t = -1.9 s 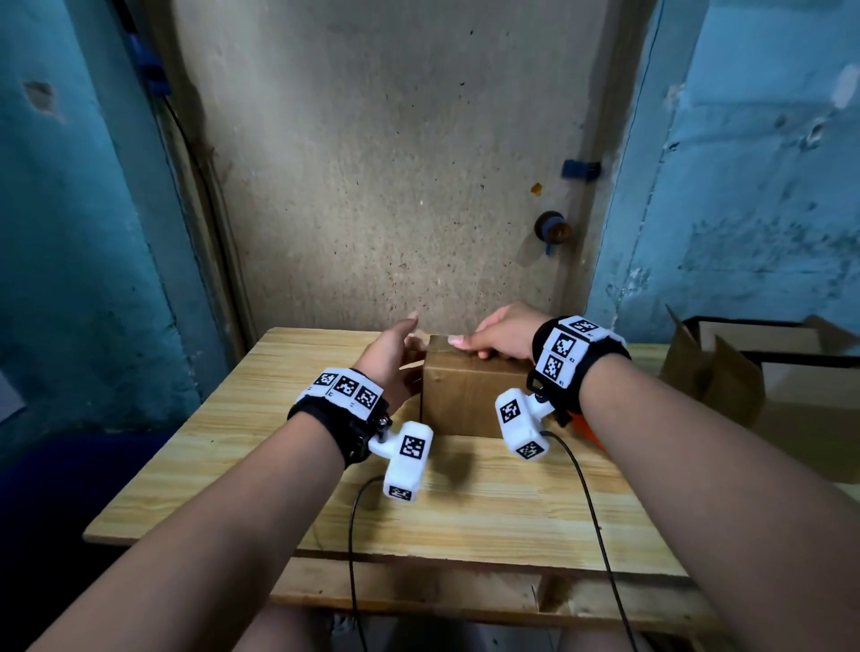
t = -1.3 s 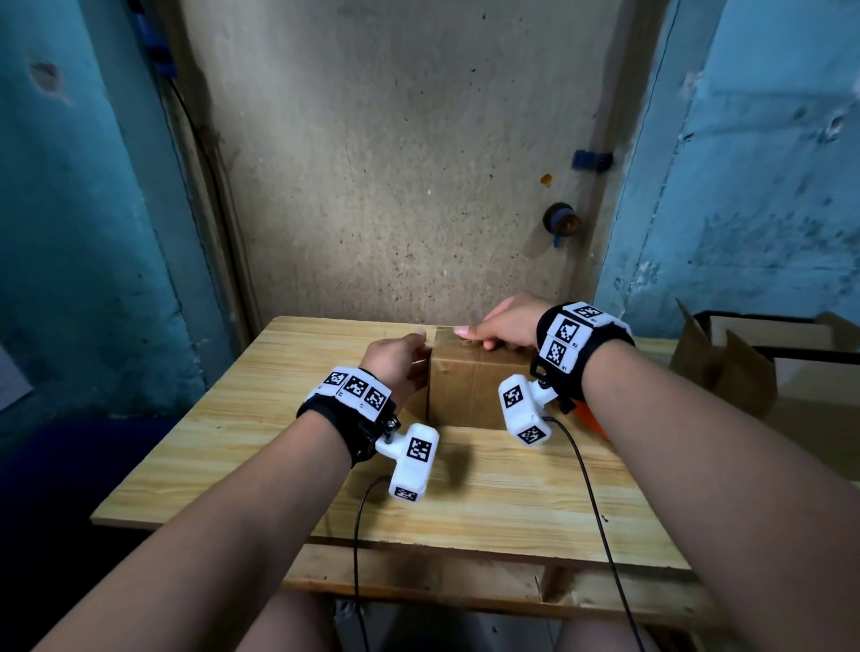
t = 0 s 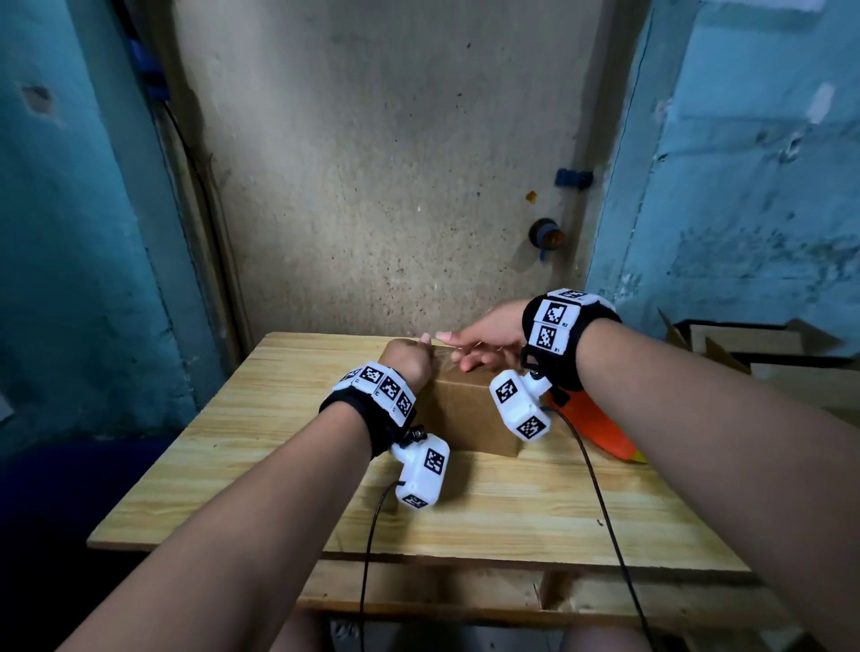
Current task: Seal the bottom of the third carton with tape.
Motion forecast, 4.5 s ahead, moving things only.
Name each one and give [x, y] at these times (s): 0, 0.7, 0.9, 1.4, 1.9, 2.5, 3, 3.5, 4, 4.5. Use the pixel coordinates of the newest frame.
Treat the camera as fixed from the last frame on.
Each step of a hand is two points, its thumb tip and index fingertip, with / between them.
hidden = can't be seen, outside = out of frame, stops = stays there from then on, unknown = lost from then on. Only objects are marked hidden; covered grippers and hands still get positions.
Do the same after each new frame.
small brown cardboard carton: [468, 406] [473, 402] [474, 401] [474, 395] [484, 395] [488, 394] [490, 396] [488, 395] [492, 393] [486, 400]
strip of clear tape: [438, 348] [468, 355] [466, 351] [446, 321] [477, 351] [484, 356] [493, 358] [489, 359] stops
left hand: [420, 335]/[423, 358] [426, 336]/[413, 359] [425, 336]/[413, 361] [420, 336]/[413, 357] [425, 348]/[422, 360] [441, 331]/[423, 366] [462, 331]/[435, 366] [430, 335]/[425, 358] [438, 345]/[435, 360] [471, 342]/[437, 352]
right hand: [440, 337]/[462, 358] [485, 358]/[516, 361] [488, 343]/[514, 352] [451, 289]/[481, 303] [515, 327]/[533, 350] [516, 352]/[530, 356] [517, 356]/[524, 357] [521, 362]/[522, 360] [516, 310]/[521, 334] [484, 340]/[506, 358]

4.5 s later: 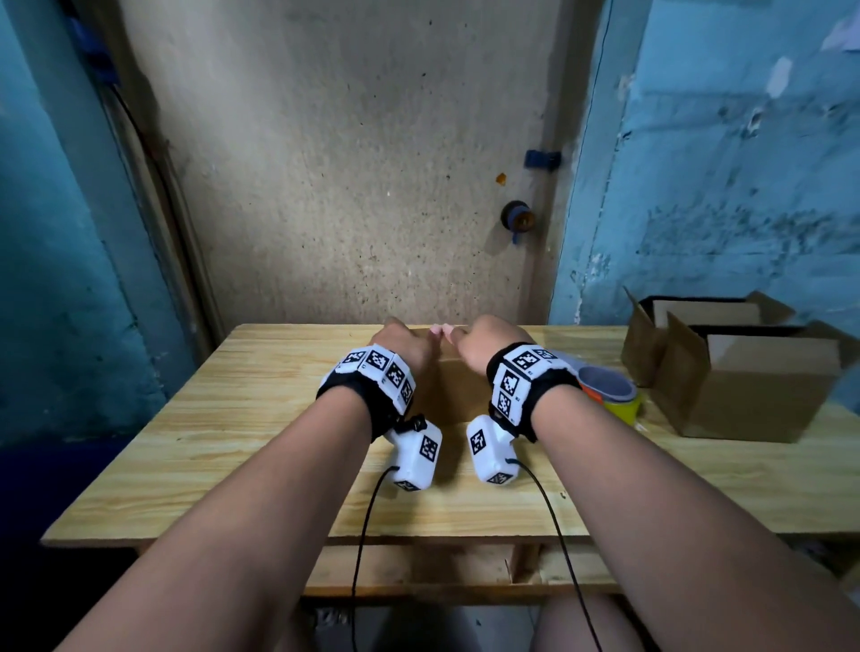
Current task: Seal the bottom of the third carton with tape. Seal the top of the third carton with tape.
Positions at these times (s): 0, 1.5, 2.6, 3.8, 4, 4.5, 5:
small brown cardboard carton: [454, 382] [448, 384] [460, 395] [460, 364] [465, 360] [483, 353] [465, 389]
orange tape dispenser with yellowish roll: [603, 390] [603, 390] [603, 390] [570, 384] [575, 384] [570, 375] [531, 311]
left hand: [437, 325]/[405, 337] [410, 330]/[409, 338] [416, 335]/[406, 346] [445, 351]/[423, 330] [443, 351]/[430, 335] [460, 341]/[438, 296] [478, 240]/[478, 283]
right hand: [450, 323]/[473, 340] [488, 336]/[475, 317] [465, 348]/[466, 349] [554, 365]/[570, 361] [578, 395]/[581, 377] [567, 373]/[582, 361] [536, 307]/[547, 282]

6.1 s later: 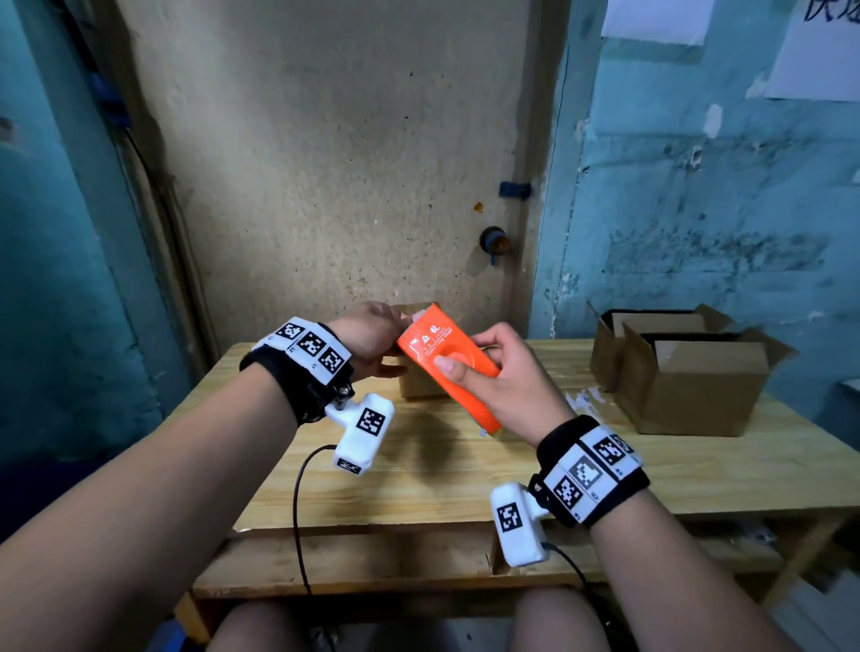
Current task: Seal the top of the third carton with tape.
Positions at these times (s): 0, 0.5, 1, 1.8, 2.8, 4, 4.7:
small brown cardboard carton: [417, 368] [417, 368] [417, 368] [417, 368] [417, 368] [427, 333] [393, 364]
orange tape dispenser with yellowish roll: [450, 366] [444, 372] [433, 382] [468, 407] [490, 381] [486, 407] [486, 407]
strip of clear tape: hidden hidden hidden [404, 345] [454, 353] [428, 324] [381, 313]
left hand: [422, 318]/[420, 329] [418, 313]/[416, 334] [421, 323]/[420, 331] [385, 309]/[381, 317] [462, 361]/[452, 363] [416, 304]/[410, 312] [378, 289]/[373, 291]
right hand: [439, 361]/[468, 349] [441, 370]/[467, 355] [439, 368]/[462, 363] [457, 397]/[484, 391] [459, 357]/[508, 358] [463, 349]/[456, 294] [401, 369]/[405, 367]

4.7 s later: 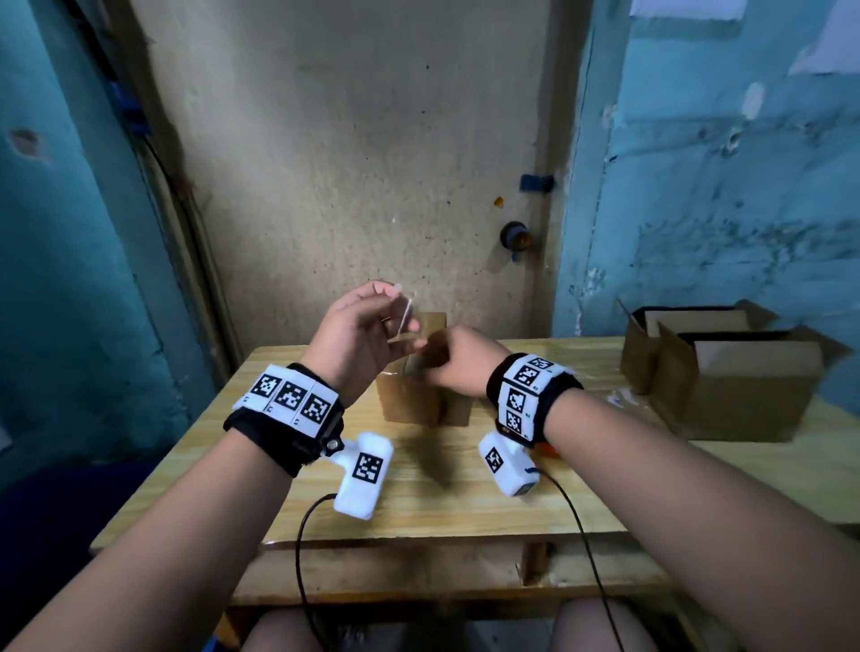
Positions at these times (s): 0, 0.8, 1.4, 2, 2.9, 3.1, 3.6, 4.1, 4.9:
small brown cardboard carton: [419, 375] [429, 390] [416, 390] stops
strip of clear tape: [404, 320] [418, 332] [422, 339] [424, 329] [403, 337] [415, 345] [423, 344] [422, 344] [434, 360]
left hand: [401, 295]/[396, 298] [404, 305]/[397, 314] [400, 335]/[404, 315] [377, 307]/[378, 307] [352, 313]/[355, 313] [376, 325]/[362, 312] [391, 345]/[368, 321] [390, 338]/[388, 336] [420, 387]/[421, 358]
right hand: [424, 374]/[429, 373] [454, 366]/[425, 353] [443, 337]/[440, 346] [462, 331]/[465, 324] [449, 361]/[444, 335] [461, 356]/[448, 319] [459, 371]/[455, 354] [467, 348]/[477, 354] [458, 350]/[471, 348]

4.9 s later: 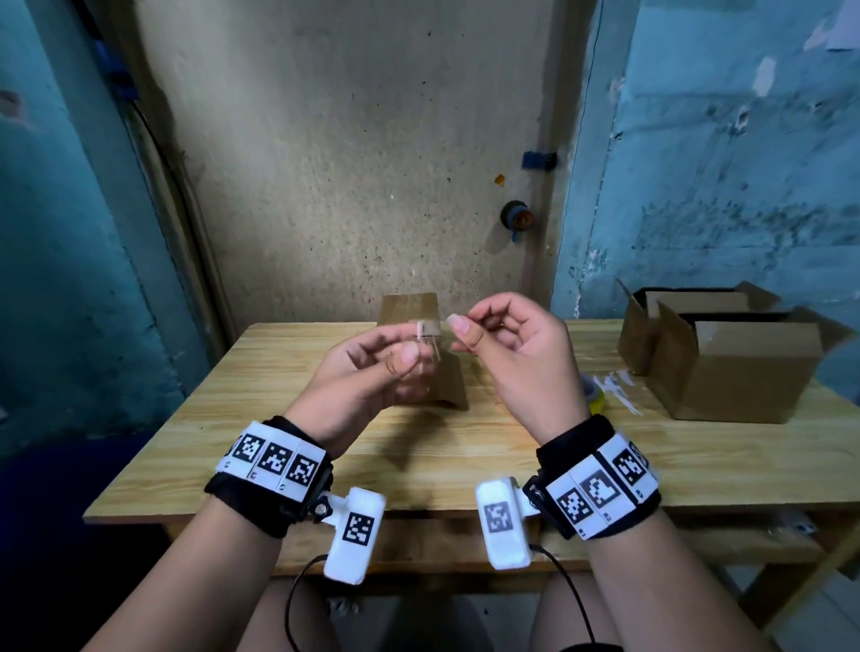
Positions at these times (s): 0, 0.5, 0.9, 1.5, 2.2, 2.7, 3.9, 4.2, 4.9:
strip of clear tape: [433, 333] [403, 321] [395, 318] [390, 325] [401, 323] [402, 326] [409, 341] stops
left hand: [419, 358]/[420, 332] [358, 328]/[365, 326] [356, 316]/[357, 316] [353, 322]/[351, 317] [358, 319]/[362, 317] [365, 326]/[363, 332] [379, 335]/[368, 340] [378, 340]/[377, 342] [379, 347]/[381, 347]
right hand: [457, 323]/[471, 321] [443, 309]/[462, 326] [436, 316]/[445, 322] [425, 320]/[438, 319] [441, 308]/[450, 315] [433, 312]/[442, 331] [439, 326]/[449, 346] [441, 331]/[451, 353] [443, 339]/[453, 359]

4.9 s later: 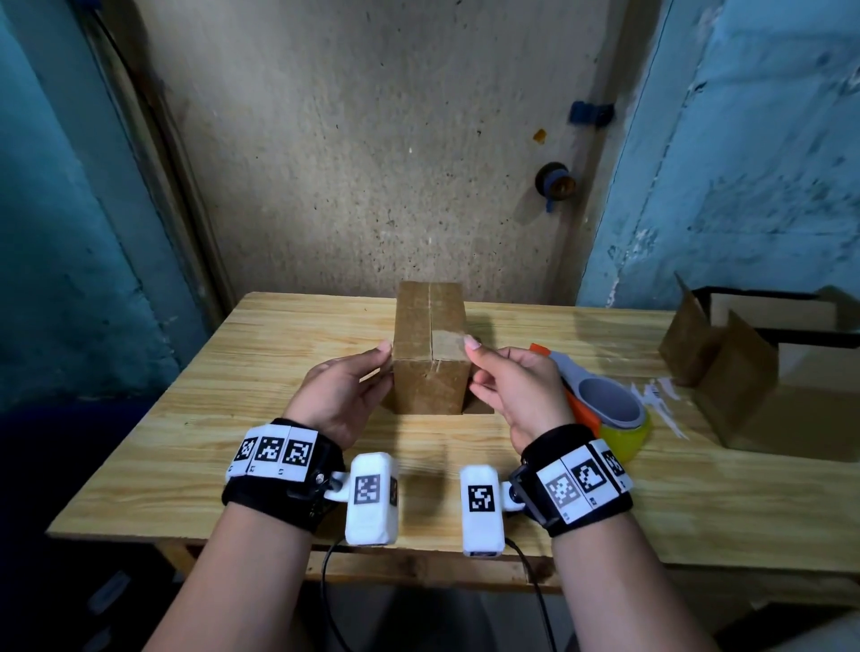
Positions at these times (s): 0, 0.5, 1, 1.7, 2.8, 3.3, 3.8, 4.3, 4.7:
small brown cardboard carton: [430, 351] [431, 350] [430, 352] [431, 352] [425, 320] [432, 329] [436, 318] stops
strip of clear tape: [429, 350] [430, 348] [430, 346] [431, 347] [425, 297] [432, 295] stops
left hand: [389, 347]/[392, 345] [390, 346]/[395, 347] [394, 343]/[407, 357] [394, 346]/[404, 365] [392, 280]/[421, 304] [393, 292]/[400, 325] [398, 296]/[404, 281] [395, 306]/[410, 296] [398, 307]/[410, 295]
right hand: [467, 343]/[477, 367] [467, 342]/[468, 359] [462, 344]/[464, 362] [469, 375]/[466, 377] [463, 297]/[451, 339] [468, 304]/[471, 285] [465, 312]/[469, 284] [470, 317]/[458, 297] [476, 315]/[464, 299]

